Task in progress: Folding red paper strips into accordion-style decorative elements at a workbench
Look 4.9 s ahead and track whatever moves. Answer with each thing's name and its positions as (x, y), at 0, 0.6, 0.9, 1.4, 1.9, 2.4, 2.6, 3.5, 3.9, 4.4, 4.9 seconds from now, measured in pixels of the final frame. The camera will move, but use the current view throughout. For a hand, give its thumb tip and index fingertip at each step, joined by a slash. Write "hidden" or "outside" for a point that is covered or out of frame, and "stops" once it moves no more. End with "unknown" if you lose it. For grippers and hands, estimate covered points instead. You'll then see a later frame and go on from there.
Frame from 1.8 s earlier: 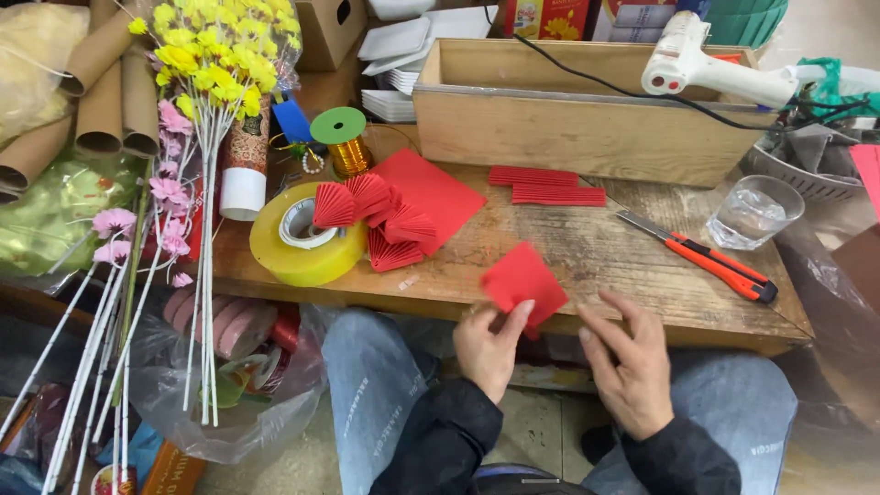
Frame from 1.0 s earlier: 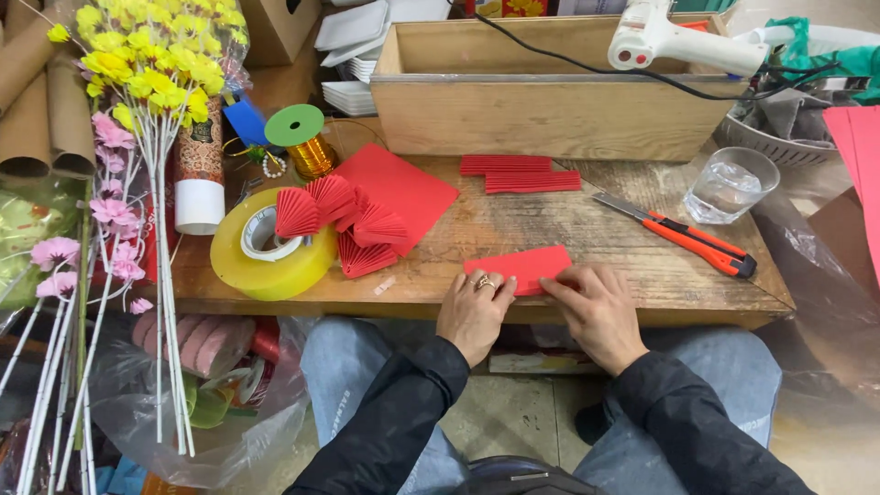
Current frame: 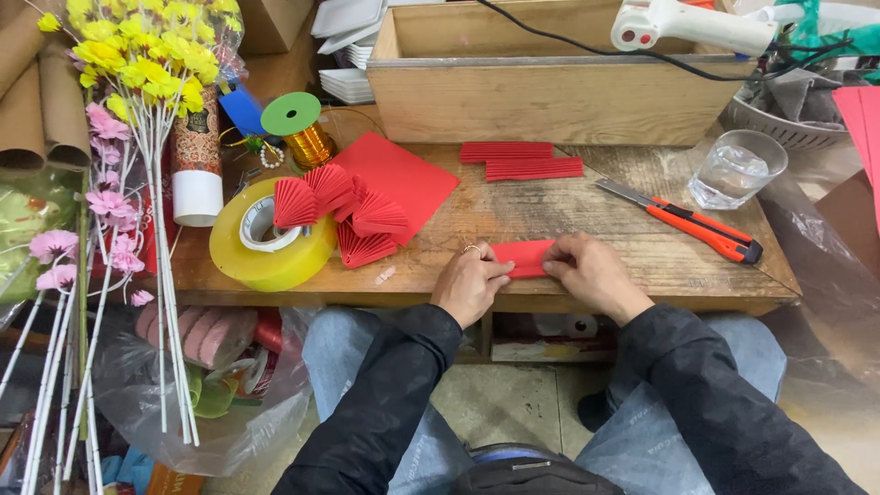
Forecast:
red accordion-folded paper strip: (523, 258) (522, 260) (523, 262) (521, 264) (522, 265) (519, 275) (518, 304) (569, 412) (578, 421) (581, 397) (579, 402)
left hand: (506, 282)/(513, 273) (508, 286)/(513, 276) (506, 291)/(511, 277) (560, 328)/(549, 272) (502, 344)/(490, 276) (493, 329)/(476, 321) (491, 302)/(491, 309) (575, 415)/(578, 397) (585, 419)/(585, 394) (584, 416)/(581, 392) (588, 416)/(593, 400)
right hand: (547, 269)/(547, 262) (547, 275)/(546, 270) (523, 295)/(520, 279) (569, 296)/(565, 271) (566, 294)/(563, 269) (567, 302)/(562, 279) (567, 328)/(560, 311) (593, 415)/(576, 402) (609, 425)/(593, 415) (601, 411)/(584, 389) (595, 414)/(584, 396)

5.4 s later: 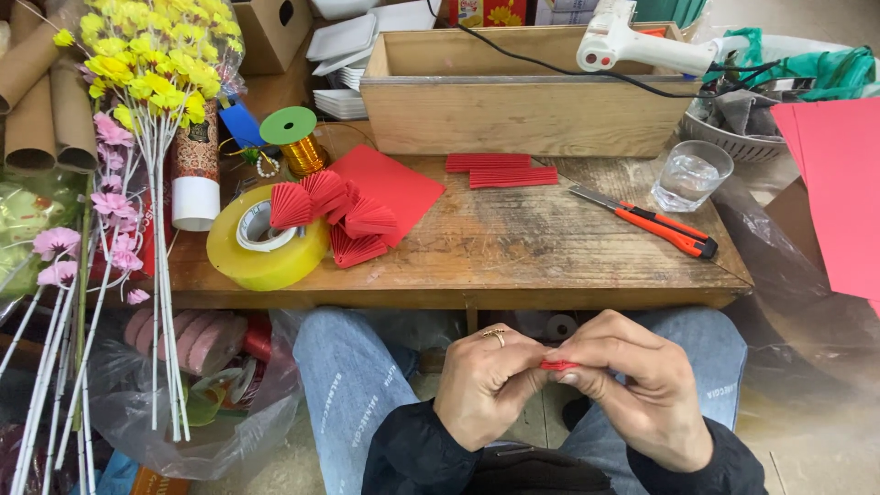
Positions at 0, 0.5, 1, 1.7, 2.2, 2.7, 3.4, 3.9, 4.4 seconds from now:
red accordion-folded paper strip: (560, 366) (568, 354) (534, 384) (515, 324) (502, 258) stops
left hand: (558, 366)/(561, 360) (520, 366)/(518, 357) (513, 379)/(467, 394) (490, 326)/(487, 315) (491, 279)/(500, 265) (490, 275)/(496, 268) (490, 276)/(497, 271) (491, 277)/(494, 276) (548, 323)/(531, 264)
right hand: (561, 376)/(548, 357) (635, 344)/(629, 333) (582, 391)/(570, 368) (549, 332)/(546, 319) (521, 276)/(517, 274) (518, 267)/(518, 259) (525, 267)/(523, 258) (511, 282)/(508, 260) (542, 279)/(536, 256)

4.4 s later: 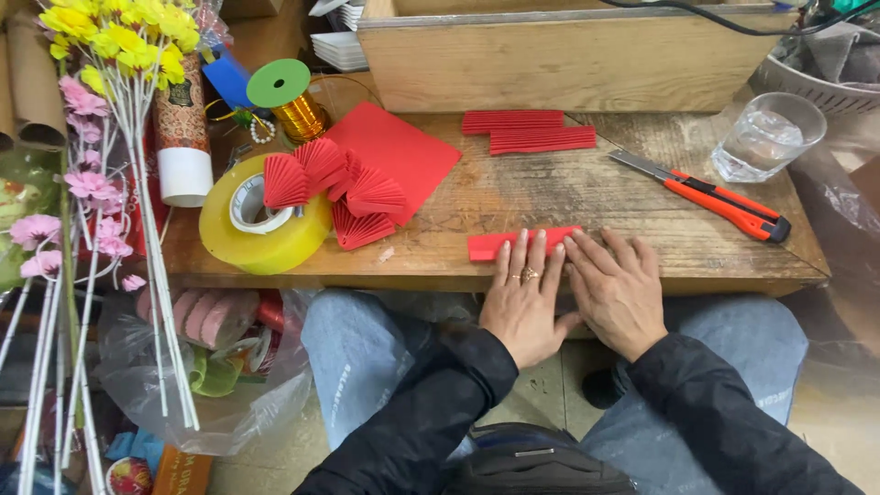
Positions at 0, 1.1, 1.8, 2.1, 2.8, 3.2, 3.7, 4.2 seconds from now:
red accordion-folded paper strip: (524, 243) (505, 281) (554, 335) (554, 344) (551, 308) (530, 244) stops
left hand: (575, 316)/(558, 248) (489, 278)/(497, 286) (552, 348)/(525, 340) (545, 353)/(542, 331) (541, 315)/(534, 313) (510, 255)/(514, 248) (503, 270)/(522, 263) (511, 267)/(516, 261)
right hand: (570, 265)/(564, 239) (550, 320)/(546, 290) (541, 367)/(542, 330) (555, 360)/(558, 341) (574, 311)/(569, 300) (555, 256)/(550, 250) (550, 262)/(547, 258) (548, 255)/(552, 247)

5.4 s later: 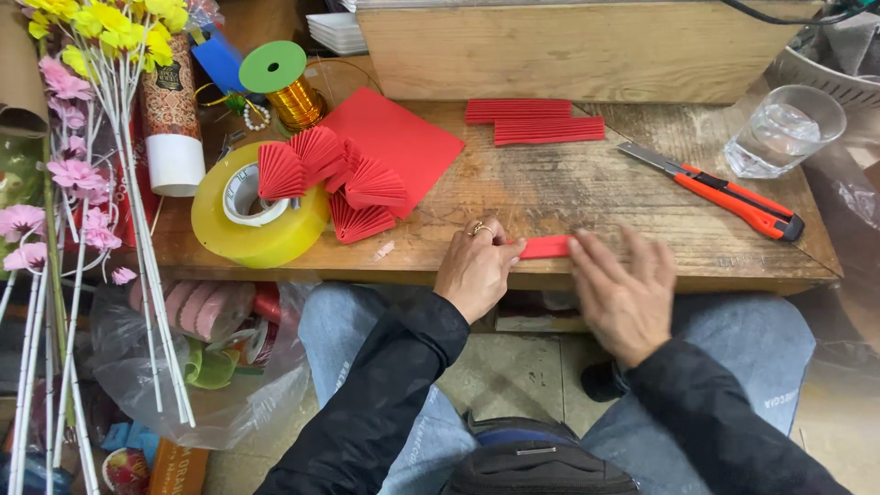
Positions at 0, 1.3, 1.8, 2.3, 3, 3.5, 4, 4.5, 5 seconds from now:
red accordion-folded paper strip: (533, 247) (523, 276) (531, 341) (563, 387) (576, 395) (576, 405) (582, 404) (592, 410) (602, 365)
left hand: (517, 261)/(523, 257) (483, 305)/(452, 294) (515, 324)/(515, 319) (573, 395)/(579, 375) (588, 401)/(595, 381) (595, 417)/(594, 405) (596, 412)/(595, 409) (584, 406)/(588, 400) (553, 376)/(551, 359)
right hand: (574, 270)/(566, 243) (572, 282)/(575, 264) (571, 361)/(567, 327) (583, 390)/(556, 370) (599, 397)/(592, 377) (600, 405)/(582, 392) (606, 415)/(588, 388) (598, 435)/(589, 394) (633, 380)/(656, 330)

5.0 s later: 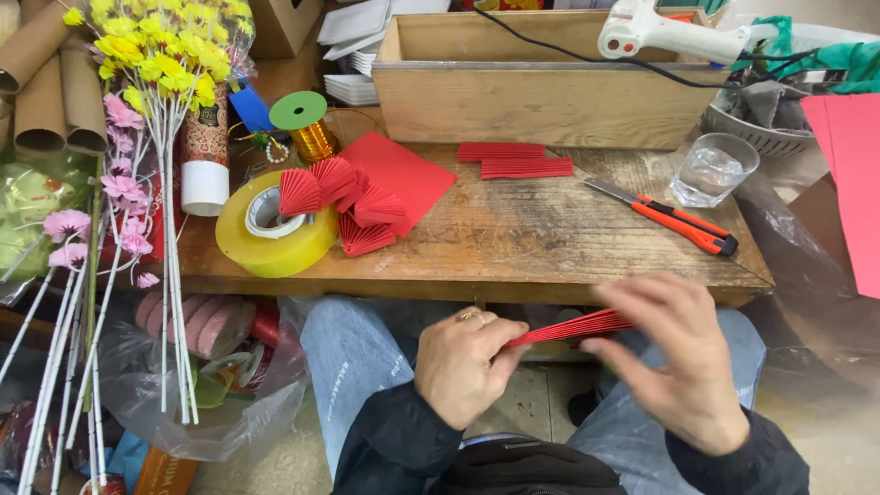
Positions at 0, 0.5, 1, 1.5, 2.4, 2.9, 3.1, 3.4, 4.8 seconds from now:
red accordion-folded paper strip: (567, 329) (534, 248) (523, 261) (521, 258) (533, 252) (529, 253) (527, 252) (525, 255) (516, 386)
left hand: (528, 343)/(526, 331) (515, 261)/(520, 252) (511, 267)/(514, 267) (508, 262)/(513, 257) (510, 259)/(511, 260) (553, 285)/(540, 246) (553, 304)/(545, 246) (492, 297)/(482, 241) (537, 452)/(546, 384)
right hand: (590, 338)/(604, 293) (550, 256)/(546, 260) (533, 269)/(535, 263) (536, 256)/(536, 251) (519, 271)/(519, 248) (564, 274)/(563, 252) (564, 273)/(563, 251) (561, 277)/(563, 250) (568, 447)/(554, 430)

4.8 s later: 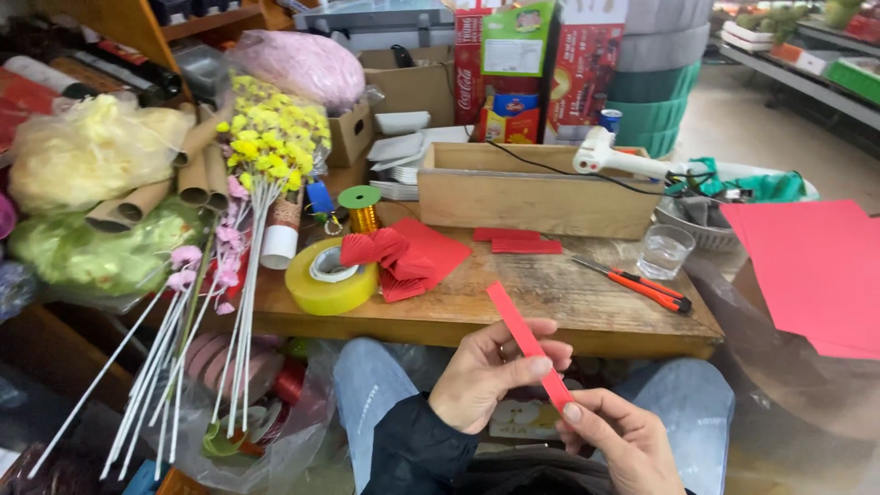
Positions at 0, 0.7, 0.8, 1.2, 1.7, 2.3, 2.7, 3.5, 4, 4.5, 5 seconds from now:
red accordion-folded paper strip: (531, 349) (530, 353) (530, 353) (533, 357) (532, 361) (545, 368) (541, 379) (543, 382) (541, 379) (545, 372) (543, 368)
left hand: (547, 362)/(551, 329) (548, 356)/(544, 346) (550, 354)/(543, 350) (562, 363)/(550, 360) (567, 362)/(553, 366) (568, 375)/(559, 360) (579, 401)/(570, 377) (589, 405)/(579, 379) (584, 399)/(575, 375) (580, 389)/(581, 372) (572, 395)/(555, 361)
right hand: (570, 410)/(559, 404) (587, 398)/(569, 383) (588, 397)/(568, 382) (590, 395)/(574, 381) (594, 389)/(576, 391) (597, 397)/(594, 371) (596, 422)/(598, 389) (600, 414)/(591, 396) (597, 413)/(589, 395) (602, 410)/(596, 391) (589, 416)/(594, 393)

